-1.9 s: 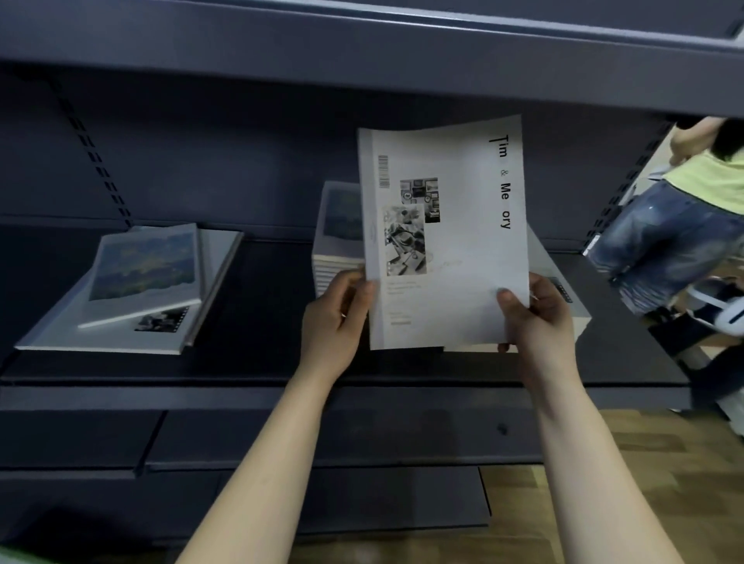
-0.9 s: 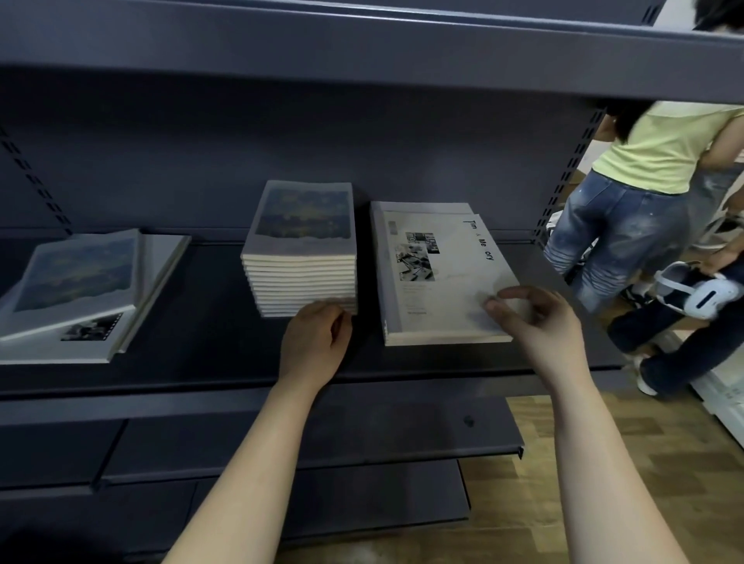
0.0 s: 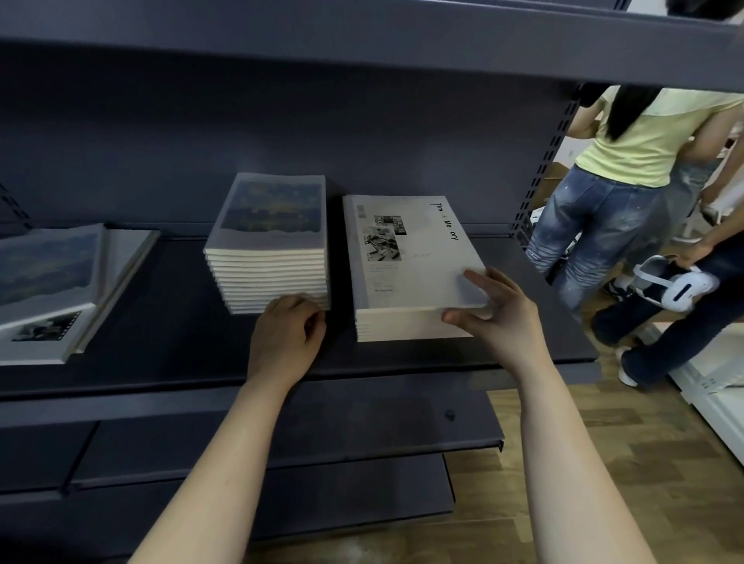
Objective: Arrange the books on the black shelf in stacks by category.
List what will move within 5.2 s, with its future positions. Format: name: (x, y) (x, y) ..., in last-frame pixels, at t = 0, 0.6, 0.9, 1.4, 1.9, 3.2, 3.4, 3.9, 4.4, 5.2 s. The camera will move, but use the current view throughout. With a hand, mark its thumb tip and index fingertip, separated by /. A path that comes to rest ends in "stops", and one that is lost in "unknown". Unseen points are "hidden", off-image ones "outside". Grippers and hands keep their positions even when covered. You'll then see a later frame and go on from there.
small notebook with sky lantern cover: (42, 273) (42, 273) (42, 273) (42, 273) (42, 273) (25, 247) (78, 218) (237, 220) (262, 235) (263, 210)
left hand: (318, 316)/(321, 314) (317, 312)/(320, 313) (319, 312)/(320, 314) (283, 322)/(286, 331) (147, 309)/(154, 312) outside outside (154, 240)/(169, 234) (196, 294)/(197, 281) (212, 311)/(217, 301)
right hand: (444, 312)/(466, 270) (451, 301)/(461, 271) (450, 301)/(462, 271) (414, 302)/(405, 293) (268, 326)/(263, 323) (221, 340)/(216, 336) (215, 305)/(210, 317) (272, 262)/(288, 226) (256, 292)/(293, 246) (259, 257)/(286, 229)

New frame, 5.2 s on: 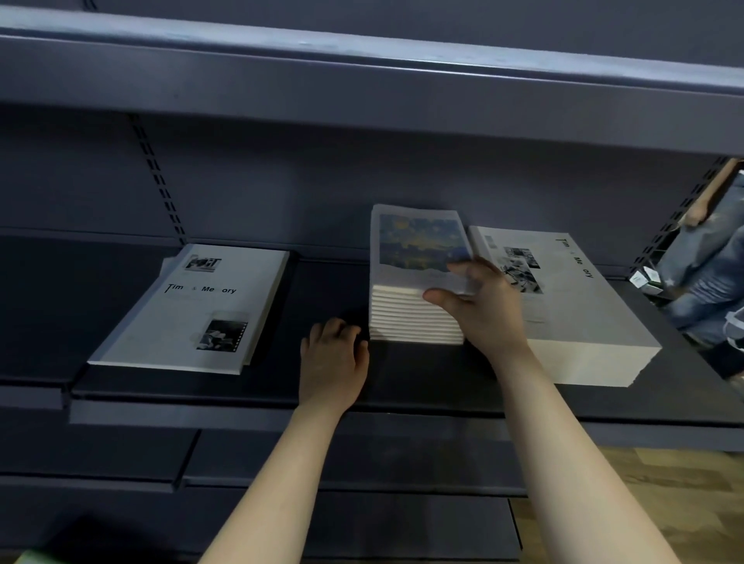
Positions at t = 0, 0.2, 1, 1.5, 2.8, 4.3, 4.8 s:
large white notebook with two small photos: (201, 305) (201, 305) (201, 305) (201, 305) (207, 308) (556, 258) (593, 304)
left hand: (362, 337)/(359, 327) (362, 337)/(359, 328) (362, 337)/(359, 328) (342, 338)/(343, 324) (148, 322)/(126, 330) (474, 315)/(476, 310) (485, 353)/(486, 357)
right hand: (425, 293)/(445, 267) (425, 287)/(444, 263) (425, 283)/(444, 261) (445, 307)/(449, 289) (370, 364)/(364, 362) (603, 326)/(609, 305) (658, 341)/(658, 335)

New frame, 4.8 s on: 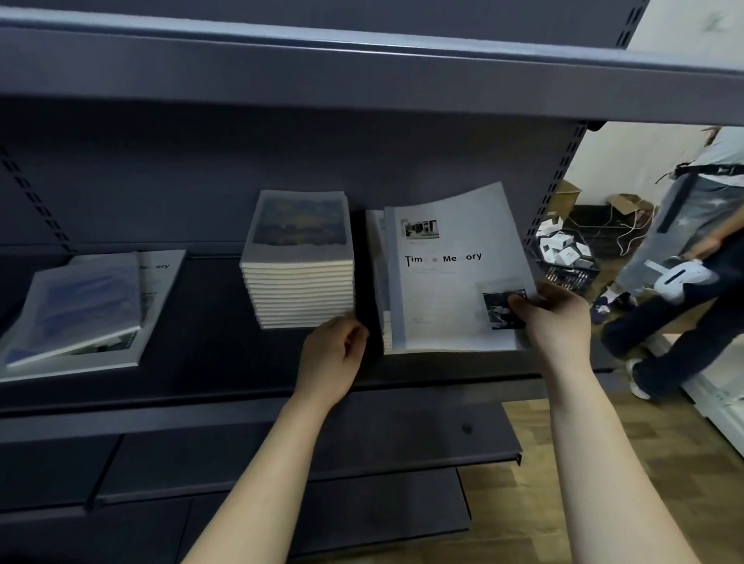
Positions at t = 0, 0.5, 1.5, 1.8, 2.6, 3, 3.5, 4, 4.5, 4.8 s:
large white notebook with two small photos: (459, 272) (446, 281) (433, 256) stops
small blue 'Want to do' notebook: (81, 305) (81, 305) (81, 305) (81, 305) (81, 305) (81, 305) (81, 305) (77, 300) (94, 300) (92, 255)
left hand: (362, 328)/(368, 332) (365, 335)/(371, 338) (365, 336)/(370, 339) (366, 336)/(370, 336) (362, 335)/(368, 335) (310, 337)/(320, 324) (199, 335)/(208, 322) (55, 332)/(53, 336) (91, 318)/(46, 318) (31, 283)/(28, 276)
right hand: (510, 299)/(508, 293) (496, 310)/(497, 304) (460, 310)/(475, 278) (459, 310)/(474, 279) (458, 312)/(471, 281) (410, 310)/(399, 307) (288, 323)/(277, 318) (237, 343)/(228, 340) (243, 349)/(232, 345) (231, 342)/(224, 335)

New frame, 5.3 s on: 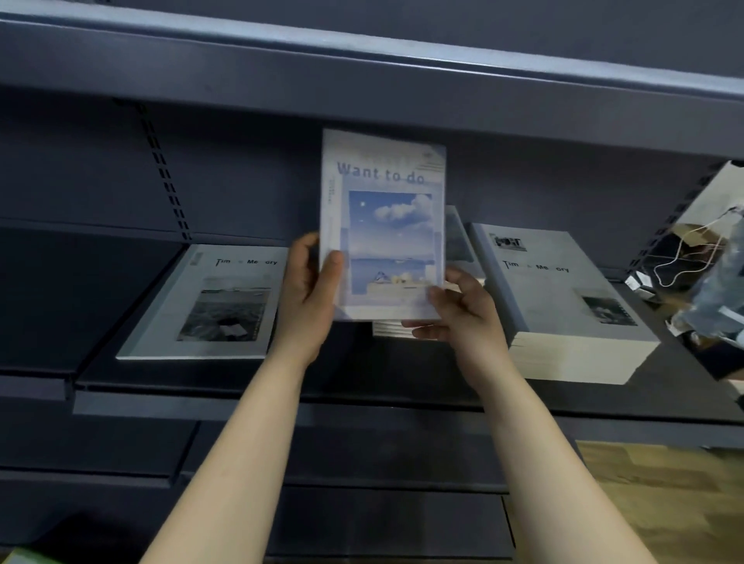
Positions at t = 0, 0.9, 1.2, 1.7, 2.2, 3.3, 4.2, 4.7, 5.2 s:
small blue 'Want to do' notebook: (384, 227) (439, 259) (433, 253) (424, 236) (424, 236) (412, 232) stops
large white notebook with seaside photo: (214, 299) (214, 299) (214, 299) (214, 299) (214, 299) (214, 299) (228, 284) (360, 245) (545, 258)
left hand: (337, 251)/(334, 239) (366, 320)/(368, 324) (363, 328)/(369, 329) (359, 323)/(368, 324) (360, 322)/(368, 321) (198, 326)/(198, 315) (160, 298)/(160, 288) (283, 286)/(280, 275) (467, 295)/(464, 283)
right hand: (432, 288)/(430, 273) (455, 310)/(472, 275) (447, 295)/(462, 268) (445, 275)/(457, 248) (444, 277)/(453, 252) (341, 346)/(333, 342) (336, 346)/(331, 339) (431, 297)/(419, 297) (601, 311)/(590, 311)

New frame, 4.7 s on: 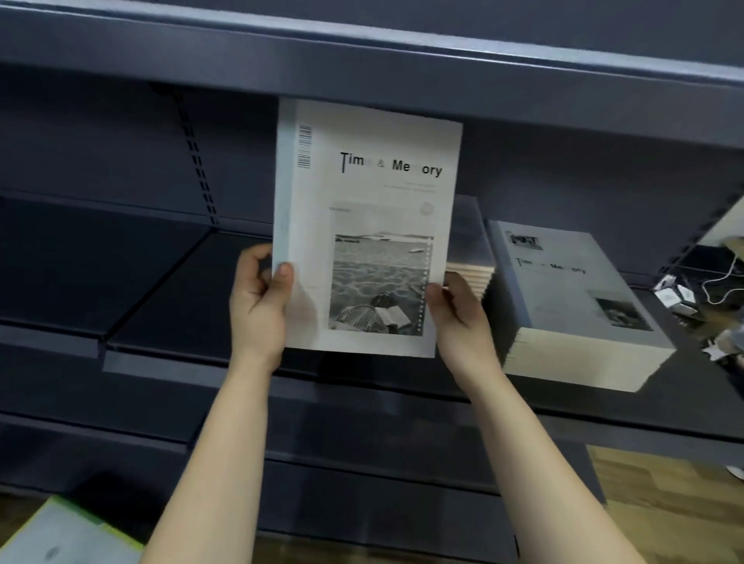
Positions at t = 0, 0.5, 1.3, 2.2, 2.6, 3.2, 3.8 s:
large white notebook with seaside photo: (363, 229) (538, 250) (597, 313) (605, 310) (591, 290) (586, 279) (586, 280)
left hand: (288, 264)/(286, 253) (466, 284)/(464, 272) (534, 315)/(531, 299) (481, 348)/(482, 343) (479, 352)/(479, 345) (481, 349)/(478, 340) (487, 351)/(484, 341)
right hand: (431, 284)/(418, 284) (607, 310)/(596, 309) (683, 314)/(684, 348) (638, 391)/(650, 342) (623, 358)/(638, 321) (613, 341)/(624, 307) (616, 345)/(613, 325)

